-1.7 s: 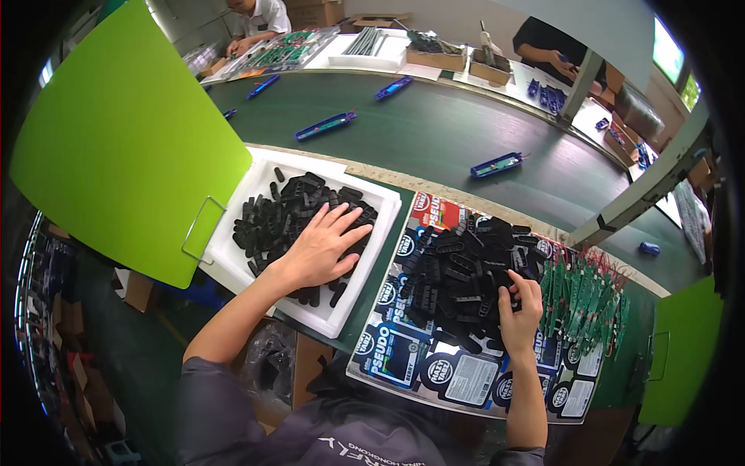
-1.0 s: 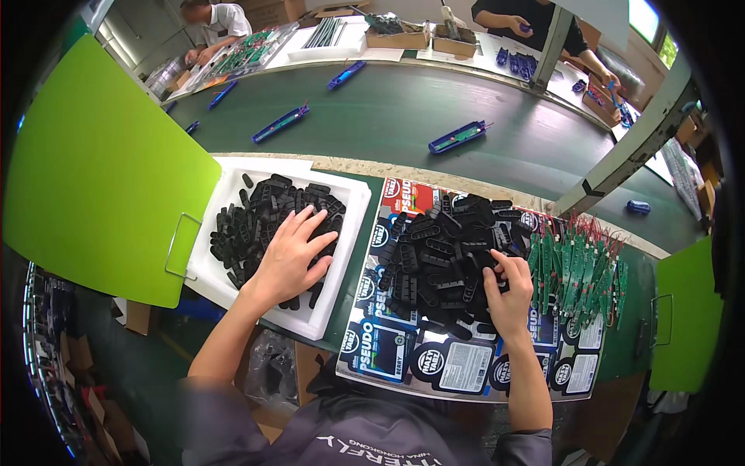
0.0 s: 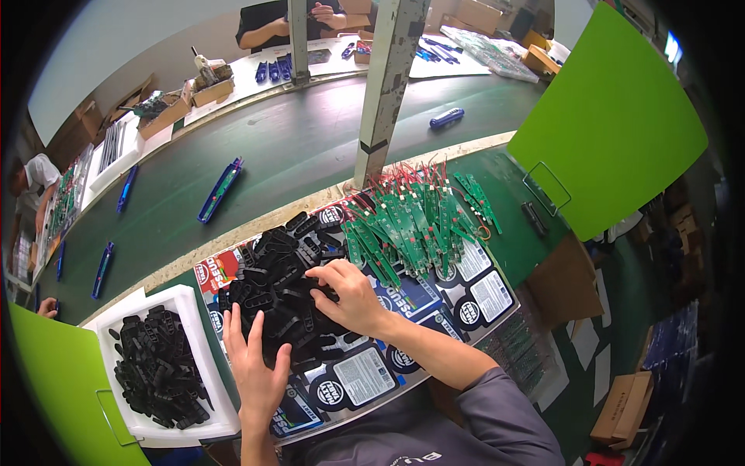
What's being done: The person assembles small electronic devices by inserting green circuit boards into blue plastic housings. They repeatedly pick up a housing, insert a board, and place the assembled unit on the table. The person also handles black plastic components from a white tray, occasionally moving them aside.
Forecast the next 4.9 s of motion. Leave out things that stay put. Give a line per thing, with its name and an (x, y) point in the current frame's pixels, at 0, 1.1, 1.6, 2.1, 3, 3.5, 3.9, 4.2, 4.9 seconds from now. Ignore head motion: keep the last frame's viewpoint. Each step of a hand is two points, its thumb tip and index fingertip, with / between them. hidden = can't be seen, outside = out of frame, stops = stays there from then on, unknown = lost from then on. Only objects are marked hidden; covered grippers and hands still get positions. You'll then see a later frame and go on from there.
left hand: (285, 350)/(262, 314) (268, 335)/(235, 306) (268, 333)/(237, 306) (275, 331)/(240, 306) (323, 365)/(276, 306) (295, 351)/(255, 313) (293, 348)/(256, 317) (293, 348)/(256, 317) (300, 348)/(256, 310)
right hand: (316, 291)/(312, 273) (311, 279)/(309, 265) (304, 285)/(303, 266) (319, 278)/(318, 264) (329, 283)/(323, 268) (327, 282)/(325, 269) (328, 281)/(325, 268) (336, 278)/(335, 266) (335, 275)/(336, 265)

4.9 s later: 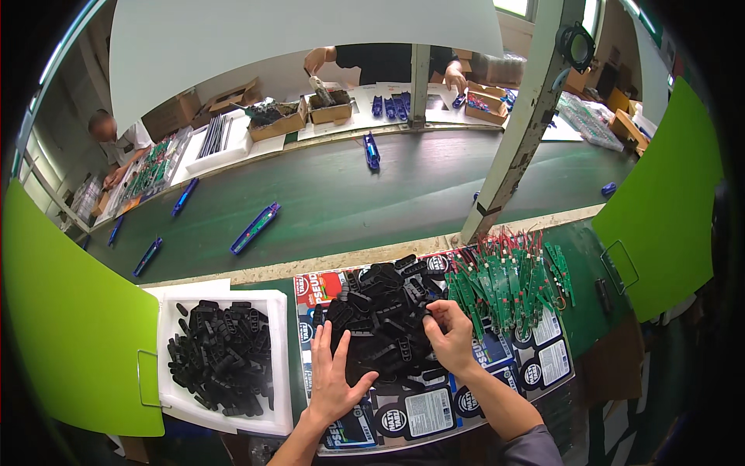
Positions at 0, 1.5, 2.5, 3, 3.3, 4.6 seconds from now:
blue plastic housing: (476, 197) (476, 197) (461, 196) (380, 301) (387, 335) (382, 357)
black oval button insert: hidden (425, 314) (423, 323) (428, 312) (425, 328) (381, 350)
left hand: (376, 375)/(348, 332) (357, 384)/(347, 352) (449, 212)/(450, 189) (368, 321)/(376, 311) (377, 351)/(382, 336) (373, 363)/(376, 351)
right hand: (427, 317)/(430, 309) (423, 320)/(428, 311) (419, 327)/(424, 316) (428, 316)/(430, 306) (426, 333)/(431, 323) (511, 270)/(517, 258)

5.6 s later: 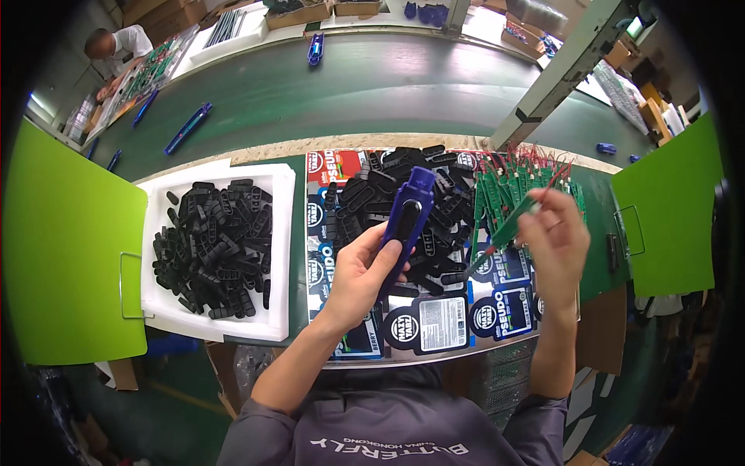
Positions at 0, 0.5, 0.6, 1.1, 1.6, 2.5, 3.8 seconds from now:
blue plastic housing: (405, 224) (416, 230) (417, 230) (422, 231) (425, 232) (426, 226) (369, 199)
green circuit board with red wires: (512, 224) (423, 254) (421, 254) (422, 252) (428, 250) (430, 239) (367, 200)
black oval button insert: (406, 220) (418, 225) (419, 225) (424, 226) (427, 225) (423, 220) hidden
left hand: (396, 242)/(405, 226) (390, 241)/(410, 226) (391, 241)/(410, 228) (398, 243)/(417, 229) (402, 242)/(421, 227) (406, 238)/(421, 222) (352, 224)/(357, 200)
right hand: (525, 216)/(529, 190) (442, 246)/(448, 220) (437, 244)/(444, 223) (437, 245)/(437, 225) (443, 242)/(443, 222) (439, 234)/(449, 211) (467, 196)/(471, 182)

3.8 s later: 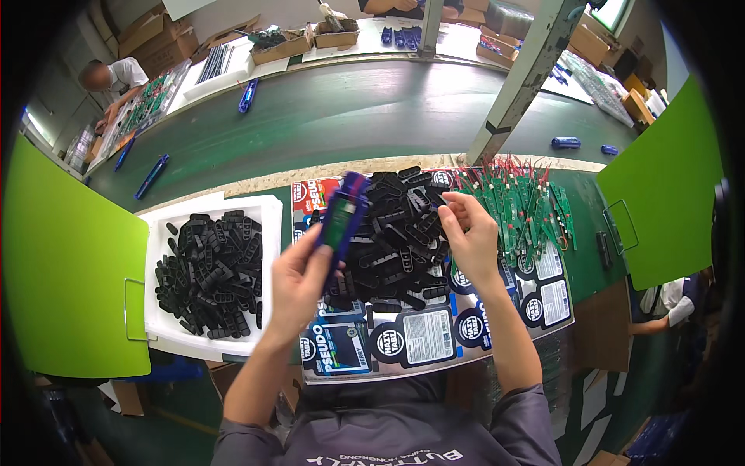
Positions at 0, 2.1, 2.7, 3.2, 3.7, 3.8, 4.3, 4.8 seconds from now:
blue plastic housing: (341, 224) (303, 121) stops
green circuit board with red wires: (339, 225) (305, 121) stops
black oval button insert: (442, 200) (428, 222) (423, 223) (432, 218) (432, 222) (432, 223) (431, 227) (438, 222)
left hand: (327, 247)/(333, 225) (178, 236)/(173, 225) (176, 241)/(174, 234) (236, 228)/(230, 210) (423, 247)/(423, 217) (409, 241)/(411, 217) (381, 236)/(383, 220) (386, 241)/(385, 221)
right hand: (438, 212)/(441, 199) (433, 229)/(434, 218) (432, 230)/(433, 219) (443, 222)/(438, 214) (444, 232)/(439, 211) (444, 233)/(437, 216) (441, 230)/(435, 221) (436, 227)/(437, 216)

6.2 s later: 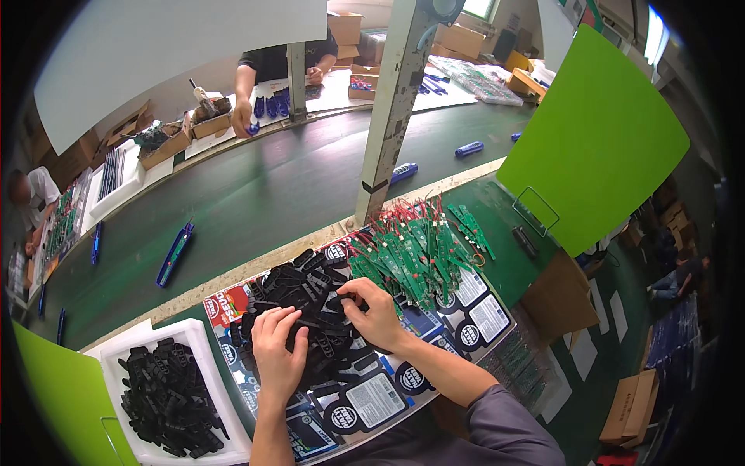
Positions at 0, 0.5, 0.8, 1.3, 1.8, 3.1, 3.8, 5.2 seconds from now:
blue plastic housing: (403, 172) (403, 172) (403, 172) (403, 172) (389, 176) (327, 318) (320, 336) (308, 333)
green circuit board with red wires: hidden hidden hidden hidden hidden hidden (448, 259) (314, 347)
black oval button insert: (346, 296) (344, 293) (339, 297) (335, 299) (333, 305) (332, 312) (318, 324) (313, 317)
left hand: (305, 331)/(297, 314) (305, 330)/(298, 312) (309, 324)/(306, 307) (307, 273)/(313, 265) (359, 187)/(354, 184) (327, 333)/(324, 322) (313, 341)/(312, 333) (294, 340)/(311, 318)
right hand: (345, 300)/(341, 291) (343, 298)/(342, 288) (339, 301)/(337, 291) (334, 303)/(334, 292) (333, 311)/(332, 298) (339, 311)/(345, 303) (434, 230)/(439, 228) (325, 340)/(319, 316)

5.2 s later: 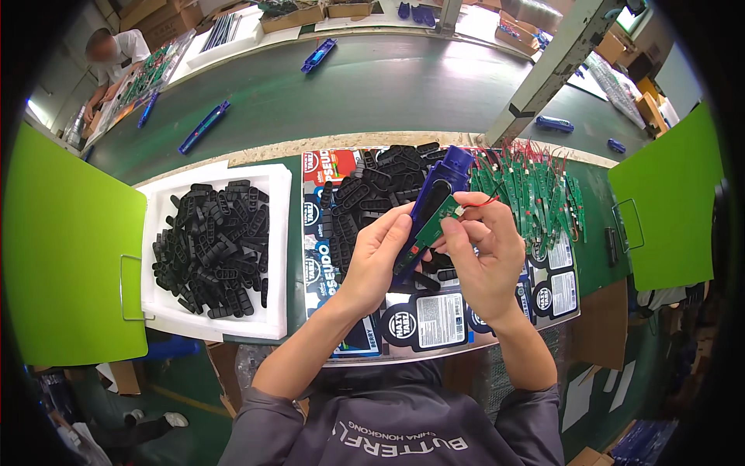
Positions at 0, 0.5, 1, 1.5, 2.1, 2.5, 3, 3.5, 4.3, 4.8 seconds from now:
blue plastic housing: (431, 210) (433, 211) (435, 211) (442, 218) (460, 210) (432, 147) (445, 90) (439, 90) (428, 85) (416, 83)
green circuit board with red wires: (432, 227) (435, 221) (444, 224) (452, 217) (463, 209) (432, 142) (447, 88) (441, 89) (429, 85) (417, 83)
left hand: (405, 215)/(427, 202) (410, 212)/(431, 203) (411, 212)/(433, 202) (418, 218)/(436, 208) (428, 233)/(434, 209) (399, 166)/(403, 149) (410, 109)/(412, 98) (411, 99)/(410, 94) (397, 95)/(390, 81) (476, 115)/(482, 112)
right hand: (446, 224)/(454, 195) (448, 215)/(453, 188) (453, 210)/(458, 185) (451, 207)/(461, 187) (447, 204)/(482, 164) (453, 190)/(456, 181) (435, 192)/(435, 178) (462, 189)/(461, 174) (438, 203)/(437, 190) (447, 202)/(449, 181)

